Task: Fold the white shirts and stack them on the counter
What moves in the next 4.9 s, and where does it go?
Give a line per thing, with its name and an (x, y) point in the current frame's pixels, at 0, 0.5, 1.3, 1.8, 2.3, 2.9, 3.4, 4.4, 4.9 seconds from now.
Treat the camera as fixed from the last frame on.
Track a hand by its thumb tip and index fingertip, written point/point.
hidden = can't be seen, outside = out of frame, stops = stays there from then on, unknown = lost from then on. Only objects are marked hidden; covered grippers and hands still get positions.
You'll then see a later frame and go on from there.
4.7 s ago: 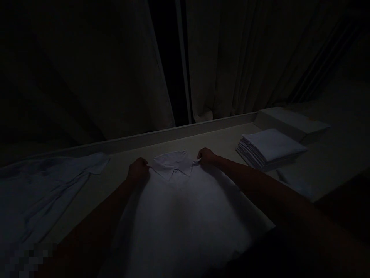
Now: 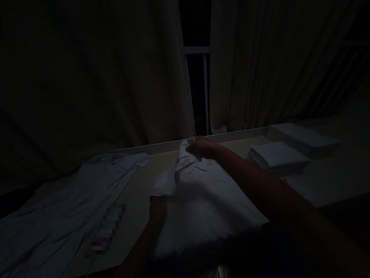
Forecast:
white collared shirt: (202, 205) (196, 205) (188, 208) (176, 214) (179, 214) (178, 211) (183, 208) (191, 207) (179, 211)

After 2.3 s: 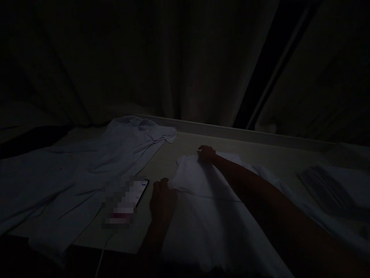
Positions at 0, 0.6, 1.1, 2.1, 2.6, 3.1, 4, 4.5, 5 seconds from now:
white collared shirt: (208, 212) (208, 209) (215, 209) (228, 212) (213, 212) (224, 218) (235, 211) (243, 205) (240, 205)
left hand: (171, 189)/(169, 183) (169, 188)/(166, 190) (176, 187)/(167, 190) (187, 195)/(191, 188) (184, 196)/(188, 192) (195, 196)/(188, 183) (227, 212)/(225, 197) (222, 210)/(221, 202) (214, 207)/(217, 201)
right hand: (197, 154)/(199, 152) (205, 152)/(206, 150) (248, 182)/(250, 174) (221, 173)/(218, 166) unknown

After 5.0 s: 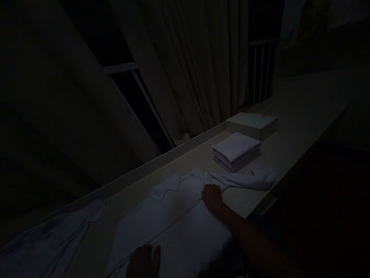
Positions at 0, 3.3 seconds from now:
white collared shirt: (173, 232) (168, 244)
left hand: (151, 258)/(156, 246) (163, 217)/(165, 211)
right hand: (204, 191)/(206, 191) (177, 220)/(178, 222)

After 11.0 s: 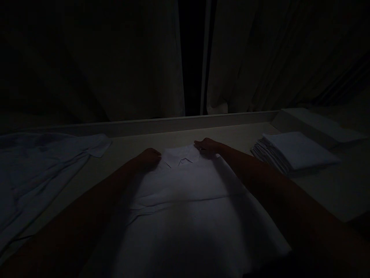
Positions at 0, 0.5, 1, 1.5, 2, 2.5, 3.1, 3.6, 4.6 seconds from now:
white collared shirt: hidden (188, 204) (198, 204) (198, 202) (194, 199) (203, 195) (197, 208) (186, 209) (187, 208)

